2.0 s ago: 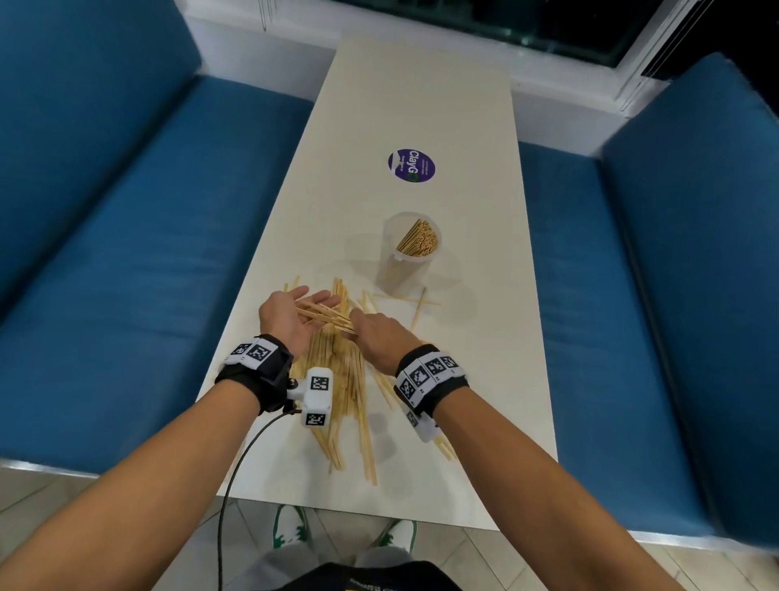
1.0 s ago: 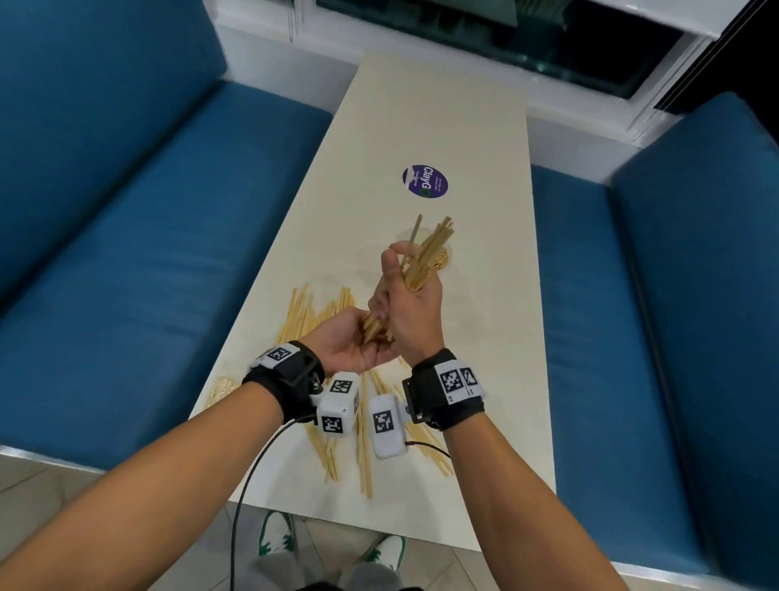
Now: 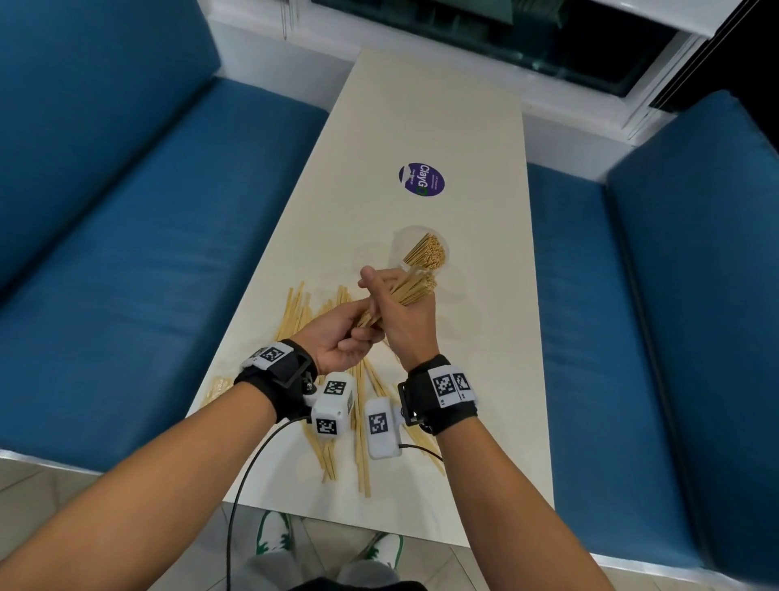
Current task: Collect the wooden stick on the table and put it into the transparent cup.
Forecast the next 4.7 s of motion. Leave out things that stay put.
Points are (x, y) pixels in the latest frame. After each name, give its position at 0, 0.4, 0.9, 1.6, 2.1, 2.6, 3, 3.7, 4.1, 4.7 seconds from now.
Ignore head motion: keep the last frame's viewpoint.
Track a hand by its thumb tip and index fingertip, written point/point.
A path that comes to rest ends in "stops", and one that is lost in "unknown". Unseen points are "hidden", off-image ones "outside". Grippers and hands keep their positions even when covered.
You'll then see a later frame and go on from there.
bundle of wooden sticks: (397, 299) (403, 298) (410, 293) (403, 306) (394, 316) (442, 222) (410, 261) hidden hidden hidden
left hand: (384, 307)/(380, 310) (381, 299)/(393, 317) (383, 292)/(391, 321) (373, 303)/(369, 328) (382, 307)/(371, 328) (397, 225)/(411, 246) (419, 284)/(389, 226) (407, 287)/(382, 223) (372, 372)/(361, 356) (348, 401)/(351, 389)
right hand: (366, 273)/(371, 288) (379, 265)/(376, 281) (386, 263)/(380, 282) (431, 253)/(423, 260) (401, 310)/(395, 304) (477, 214)/(467, 208) (420, 263)/(408, 261) (429, 265)/(433, 241) (404, 427)/(424, 398) (388, 373)/(392, 362)

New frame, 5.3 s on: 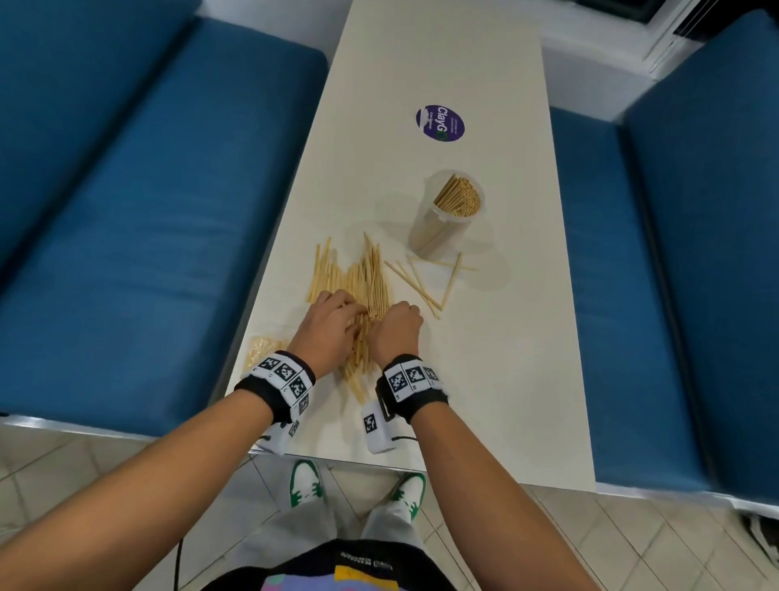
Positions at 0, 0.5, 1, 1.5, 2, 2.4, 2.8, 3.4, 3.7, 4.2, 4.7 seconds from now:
bundle of wooden sticks: (372, 311) (425, 303) (408, 282) (411, 246) (443, 208) (476, 196) (453, 213) (445, 240) (431, 248) (438, 247) (423, 265)
left hand: (354, 323)/(363, 308) (380, 293)/(384, 285) (388, 238)/(405, 247) (357, 210)/(376, 210) (414, 266)/(436, 276) (408, 267)/(428, 292) (426, 266)/(449, 269) (417, 277)/(437, 275) (421, 243)/(446, 258) (415, 267)/(419, 284) (408, 262)/(411, 282)
right hand: (385, 320)/(391, 317) (422, 323)/(421, 320) (413, 303)/(410, 297) (383, 237)/(398, 267) (423, 179)/(432, 206) (459, 159)/(471, 203) (434, 175)/(428, 207) (419, 196)/(429, 246) (402, 210)/(413, 254) (403, 228)/(418, 245) (445, 254)/(436, 247)

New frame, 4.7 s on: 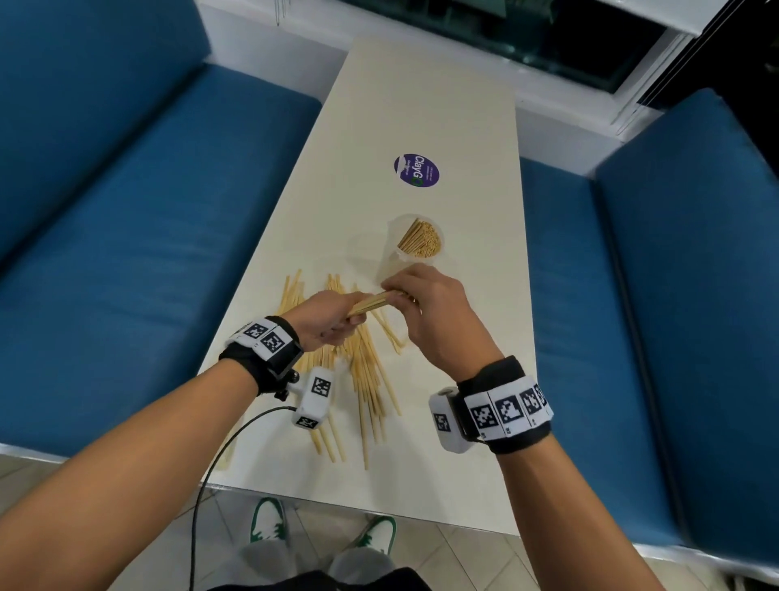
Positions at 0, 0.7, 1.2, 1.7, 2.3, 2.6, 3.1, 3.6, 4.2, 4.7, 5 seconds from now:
bundle of wooden sticks: (375, 301) (445, 206) (409, 235) hidden hidden hidden hidden hidden hidden hidden hidden
bundle of wooden sticks: hidden hidden hidden hidden hidden hidden hidden (334, 321) (363, 305) (344, 298) (374, 260)
left hand: (365, 297)/(365, 317) (371, 205)/(375, 204) (394, 224)/(395, 213) (379, 227)/(379, 215) (361, 353)/(376, 330) (326, 338)/(339, 321) (314, 340)/(326, 322) (309, 332)/(320, 322) (340, 270)/(335, 258) (336, 263)/(348, 269) (320, 256)/(344, 278)
right hand: (393, 292)/(385, 284) (470, 189)/(463, 184) (423, 230)/(420, 217) (435, 247)/(436, 226) (425, 323)/(425, 318) (395, 343)/(393, 341) (371, 341)/(381, 326) (338, 327)/(348, 324) (357, 315)/(351, 326) (323, 298)/(338, 317) (349, 229)/(365, 259)

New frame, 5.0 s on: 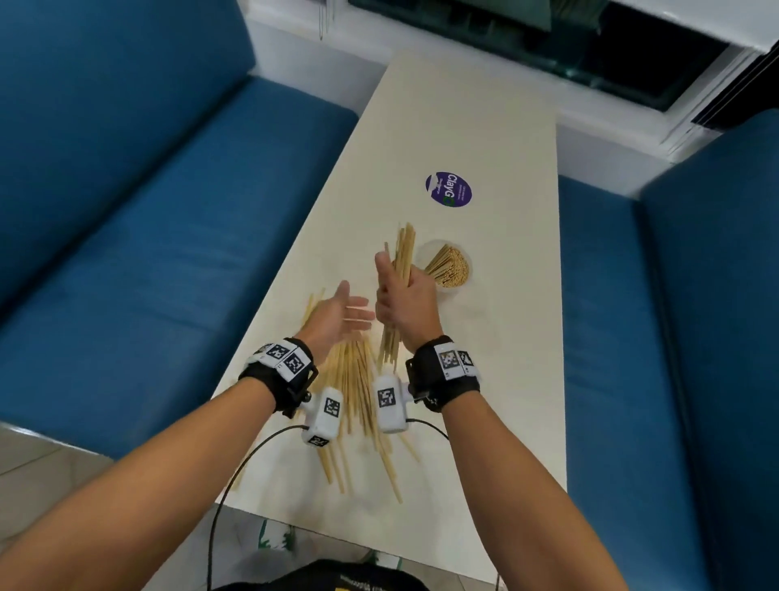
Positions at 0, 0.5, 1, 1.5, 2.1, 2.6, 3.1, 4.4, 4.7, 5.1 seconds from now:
bundle of wooden sticks: (398, 290) (412, 290) (421, 302) (412, 319) (401, 327) (401, 316) (403, 316) (451, 253) (431, 262) hidden
left hand: (344, 279)/(366, 302) (389, 334)/(397, 336) (398, 310)/(425, 312) (403, 321)/(402, 350) (379, 326)/(403, 313) (384, 337)/(389, 341) (388, 315)/(385, 340) (409, 270)/(405, 243) (442, 300)/(416, 238) (438, 288)/(426, 242)
right hand: (375, 258)/(388, 289) (388, 262)/(402, 306) (390, 272)/(388, 320) (390, 285)/(382, 332) (376, 291)/(379, 335) (363, 299)/(375, 309) (403, 279)/(422, 267) (471, 237)/(467, 235) (434, 270)/(429, 281) (437, 278)/(439, 257)

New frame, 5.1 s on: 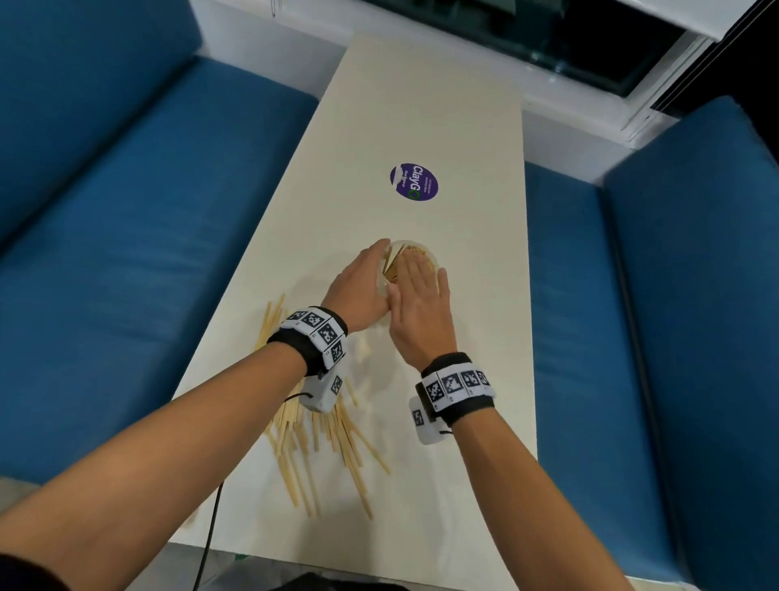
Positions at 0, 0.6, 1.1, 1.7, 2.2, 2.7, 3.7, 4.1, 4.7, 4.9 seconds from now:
bundle of wooden sticks: hidden hidden hidden hidden (299, 380) (288, 372) (346, 351) (328, 346) (317, 328) (353, 316)
left hand: (402, 293)/(388, 243) (397, 297)/(387, 245) (387, 294)/(384, 242) (333, 308)/(329, 276) (275, 384)/(276, 349) (266, 379)/(275, 363) (326, 313)/(340, 313) (308, 316)/(320, 305) (311, 282)/(319, 280) (297, 292)/(321, 312)
right hand: (400, 283)/(402, 260) (400, 294)/(403, 272) (391, 271)/(391, 258) (407, 303)/(418, 272) (299, 403)/(345, 374) (295, 380)/(312, 373) (349, 367)/(350, 365) (318, 348)/(320, 357) (291, 333)/(318, 353) (329, 275)/(336, 309)

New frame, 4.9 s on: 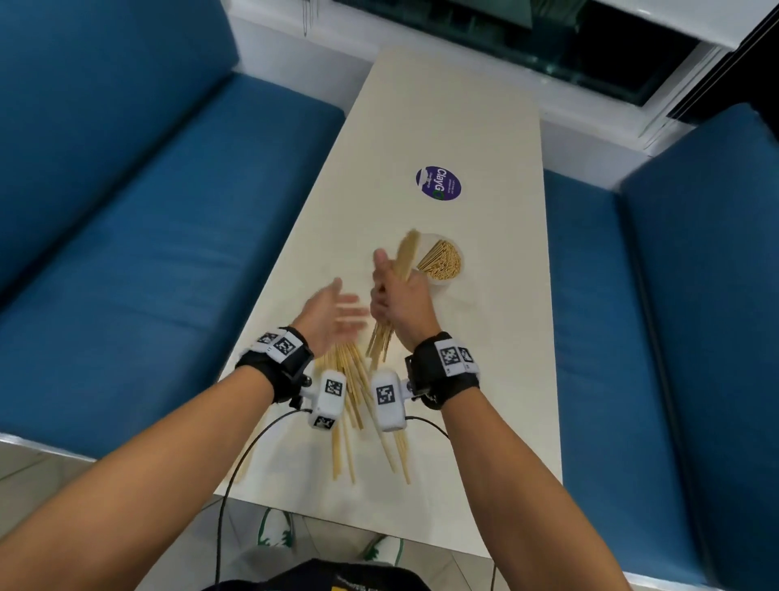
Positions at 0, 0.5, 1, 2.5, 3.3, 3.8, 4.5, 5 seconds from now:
bundle of wooden sticks: (393, 292) (413, 298) (416, 293) (411, 302) (388, 320) (402, 310) (455, 229) (427, 257)
left hand: (339, 275)/(358, 296) (385, 323)/(400, 333) (400, 297)/(425, 311) (388, 312)/(394, 327) (376, 320)/(371, 326) (382, 305)/(388, 320) (406, 254)/(394, 228) (440, 288)/(416, 233)
right hand: (373, 255)/(378, 285) (405, 259)/(405, 259) (386, 265)/(390, 307) (377, 279)/(392, 292) (373, 310)/(380, 316) (411, 306)/(404, 300) (487, 211)/(475, 206) (441, 258)/(434, 250)

